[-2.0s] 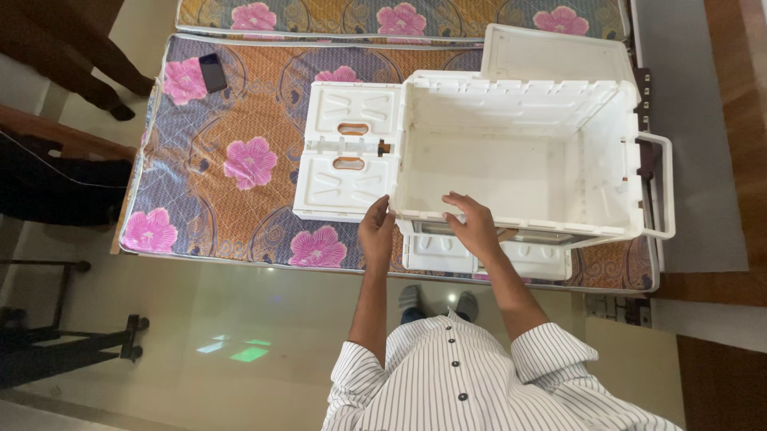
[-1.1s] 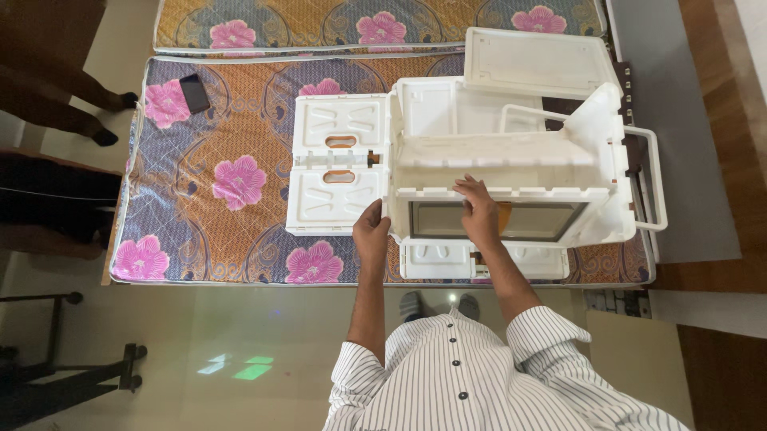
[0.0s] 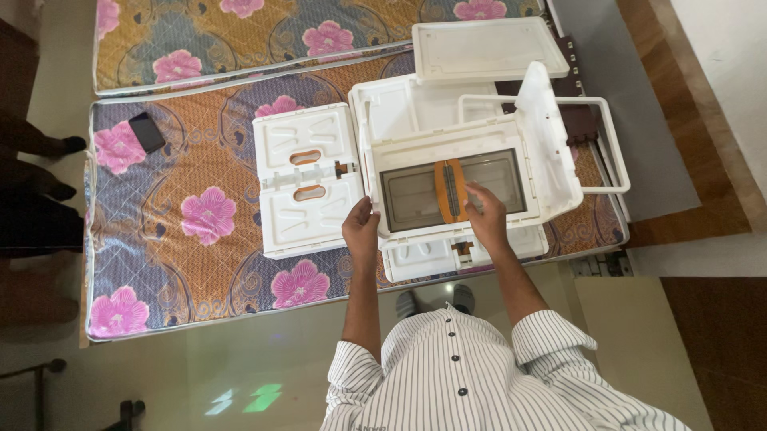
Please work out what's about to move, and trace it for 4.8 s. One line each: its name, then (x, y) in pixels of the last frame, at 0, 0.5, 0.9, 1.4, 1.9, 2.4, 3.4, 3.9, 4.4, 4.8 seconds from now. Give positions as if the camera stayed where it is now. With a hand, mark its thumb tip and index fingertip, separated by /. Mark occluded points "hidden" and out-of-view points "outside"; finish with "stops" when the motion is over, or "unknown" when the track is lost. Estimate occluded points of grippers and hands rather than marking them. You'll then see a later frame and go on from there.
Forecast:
white folding storage box with orange handles: (455, 182) (432, 200) stops
left hand: (376, 213)/(366, 198) (390, 212)/(386, 198) (398, 208)/(394, 194) (396, 209)/(394, 195) (381, 226)/(380, 200) (373, 244)/(372, 214) (384, 257)/(387, 216) (401, 249)/(403, 202) (443, 233)/(445, 187) (461, 208)/(466, 166)
right hand: (466, 201)/(466, 185) (481, 205)/(480, 190) (492, 200)/(491, 185) (493, 193)/(493, 178) (530, 186)/(502, 169) (541, 204)/(518, 180) (620, 228)/(595, 184) (709, 252)/(679, 194) (738, 237)/(718, 186) (757, 217)/(730, 168)

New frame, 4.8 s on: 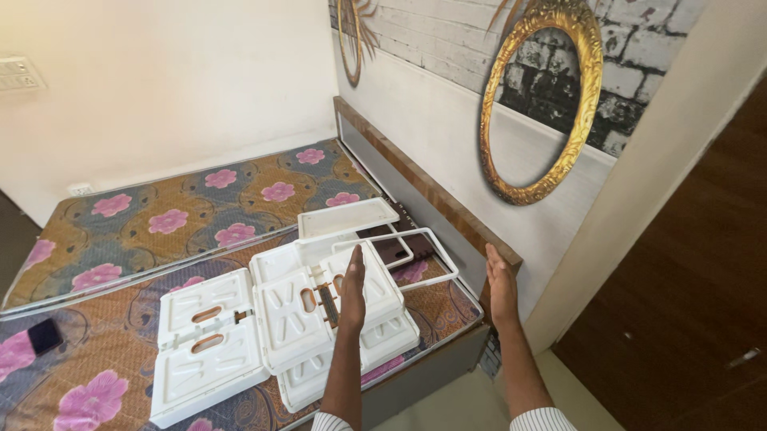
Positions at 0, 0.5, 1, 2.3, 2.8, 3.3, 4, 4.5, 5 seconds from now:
left hand: (352, 265)/(356, 246) (353, 269)/(358, 251) (329, 265)/(334, 247) (136, 314)/(153, 291) (137, 305)/(159, 283) (156, 306)/(181, 286) (185, 324)/(203, 306) (207, 304)/(216, 292) (228, 281)/(234, 272)
right hand: (503, 261)/(491, 245) (500, 266)/(489, 250) (483, 258)/(470, 242) (308, 258)/(304, 244) (306, 263)/(304, 251) (318, 285)/(315, 273) (334, 302)/(328, 291) (336, 277)/(328, 271) (338, 254)/(328, 254)

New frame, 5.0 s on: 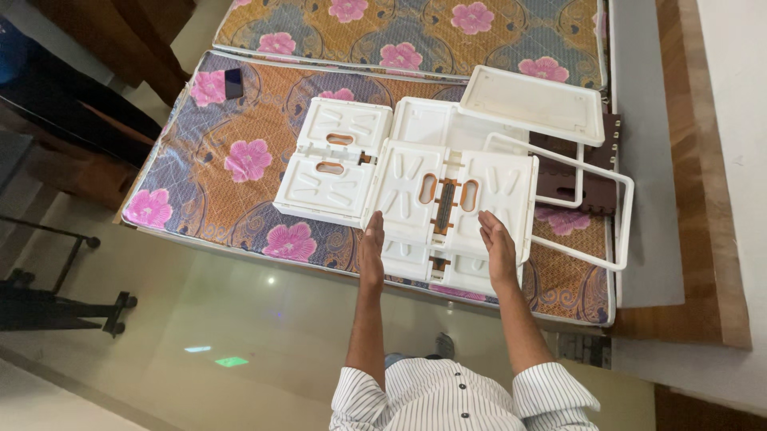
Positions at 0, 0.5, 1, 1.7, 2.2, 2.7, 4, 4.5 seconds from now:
white folding storage box with orange handles: (447, 201) (447, 201) (447, 201) (463, 213) (458, 221) (463, 218) (490, 214) (486, 201)
left hand: (368, 230)/(376, 213) (377, 178)/(385, 170) (382, 174)/(387, 170) (385, 200)/(376, 192) (385, 211)/(376, 206) (388, 212)/(382, 211) (410, 241)/(405, 239) (407, 248)/(398, 242)
right hand: (501, 224)/(487, 212) (491, 188)/(480, 183) (493, 196)/(487, 192) (519, 224)/(543, 211) (523, 247)/(546, 244) (529, 248)/(537, 251) (581, 242)/(588, 235) (595, 233)/(603, 221)

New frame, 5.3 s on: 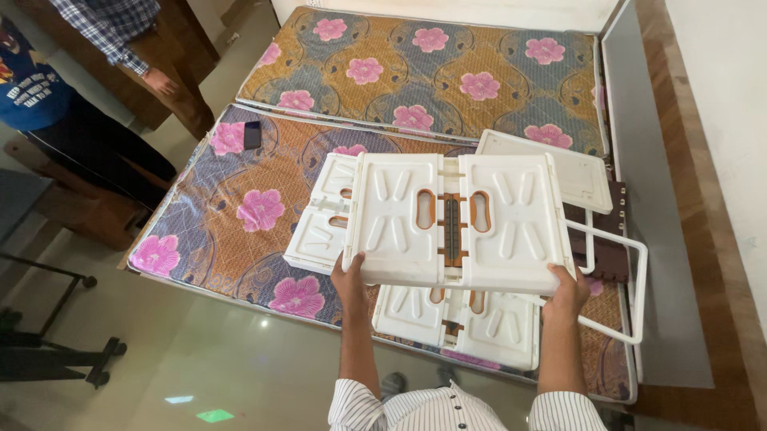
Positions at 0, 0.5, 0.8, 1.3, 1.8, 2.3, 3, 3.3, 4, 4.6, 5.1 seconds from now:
white folding storage box with orange handles: (453, 221) (430, 238) (430, 242) (474, 281) (521, 324) (599, 393) outside outside outside outside outside
left hand: (361, 254)/(356, 244) (334, 259)/(330, 249) (330, 262)/(327, 250) (359, 281)/(356, 265) (394, 312)/(387, 293) (464, 355)/(459, 330) outside/(558, 422) outside outside outside outside
right hand: (552, 267)/(561, 255) (525, 295)/(534, 284) (524, 307)/(534, 296) (565, 378)/(579, 366) outside/(632, 425) outside outside outside outside outside outside

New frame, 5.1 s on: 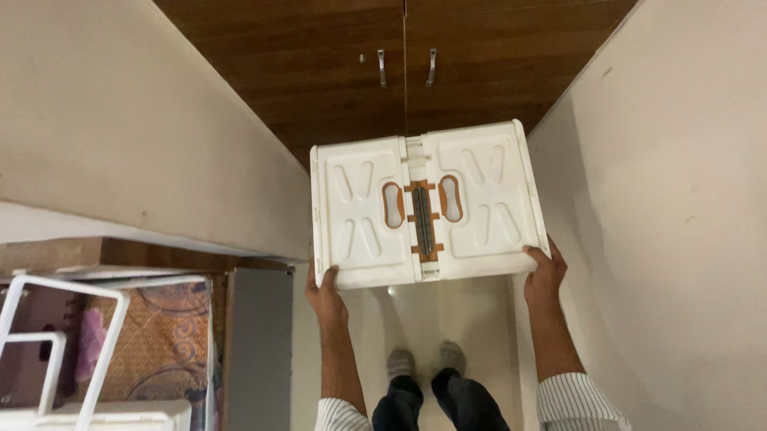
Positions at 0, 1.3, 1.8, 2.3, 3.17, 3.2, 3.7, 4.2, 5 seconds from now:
white folding storage box with orange handles: (424, 210) (412, 194) (415, 195) (416, 186) (418, 192) (418, 192) (415, 193) (418, 194) (428, 201)
left hand: (336, 268)/(321, 251) (350, 220)/(343, 207) (353, 214)/(346, 203) (356, 208)/(348, 200) (369, 217)/(345, 203) (370, 218)/(346, 203) (362, 205)/(368, 194) (372, 204)/(378, 194) (413, 198)/(420, 188)
right hand: (526, 250)/(537, 231) (470, 228)/(480, 216) (470, 227)/(480, 217) (473, 213)/(486, 207) (455, 213)/(466, 204) (453, 213)/(464, 204) (424, 236)/(430, 215) (427, 236)/(433, 222) (469, 231)/(481, 227)

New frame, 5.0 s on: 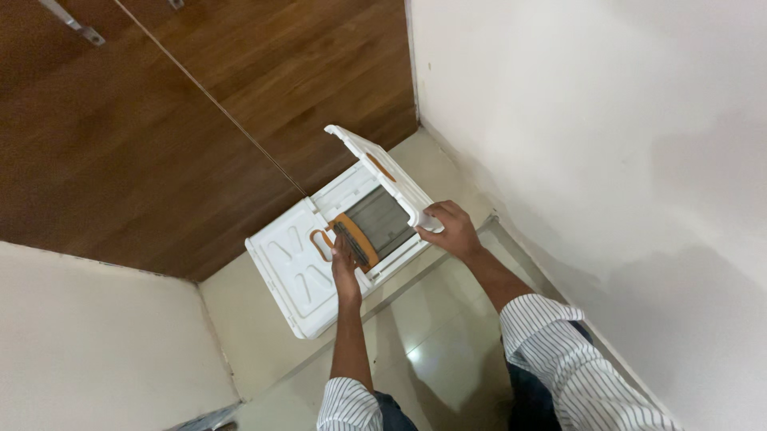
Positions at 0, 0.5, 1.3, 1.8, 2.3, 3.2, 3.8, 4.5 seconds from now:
white folding storage box with orange handles: (348, 237) (348, 227) (351, 240) (343, 240) (341, 237) (311, 259) (301, 268) (312, 262)
left hand: (332, 250)/(339, 236) (355, 229)/(361, 216) (330, 256)/(338, 237) (287, 296)/(292, 280) (271, 327)/(276, 309) (228, 393)/(233, 368) (211, 430)/(217, 402) (197, 426)/(204, 391)
right hand: (420, 229)/(428, 212) (451, 199)/(458, 197) (402, 232)/(401, 220) (367, 258)/(365, 249) (347, 269)/(355, 270) (273, 287)/(273, 290) (238, 335)/(229, 331) (264, 298)/(259, 295)

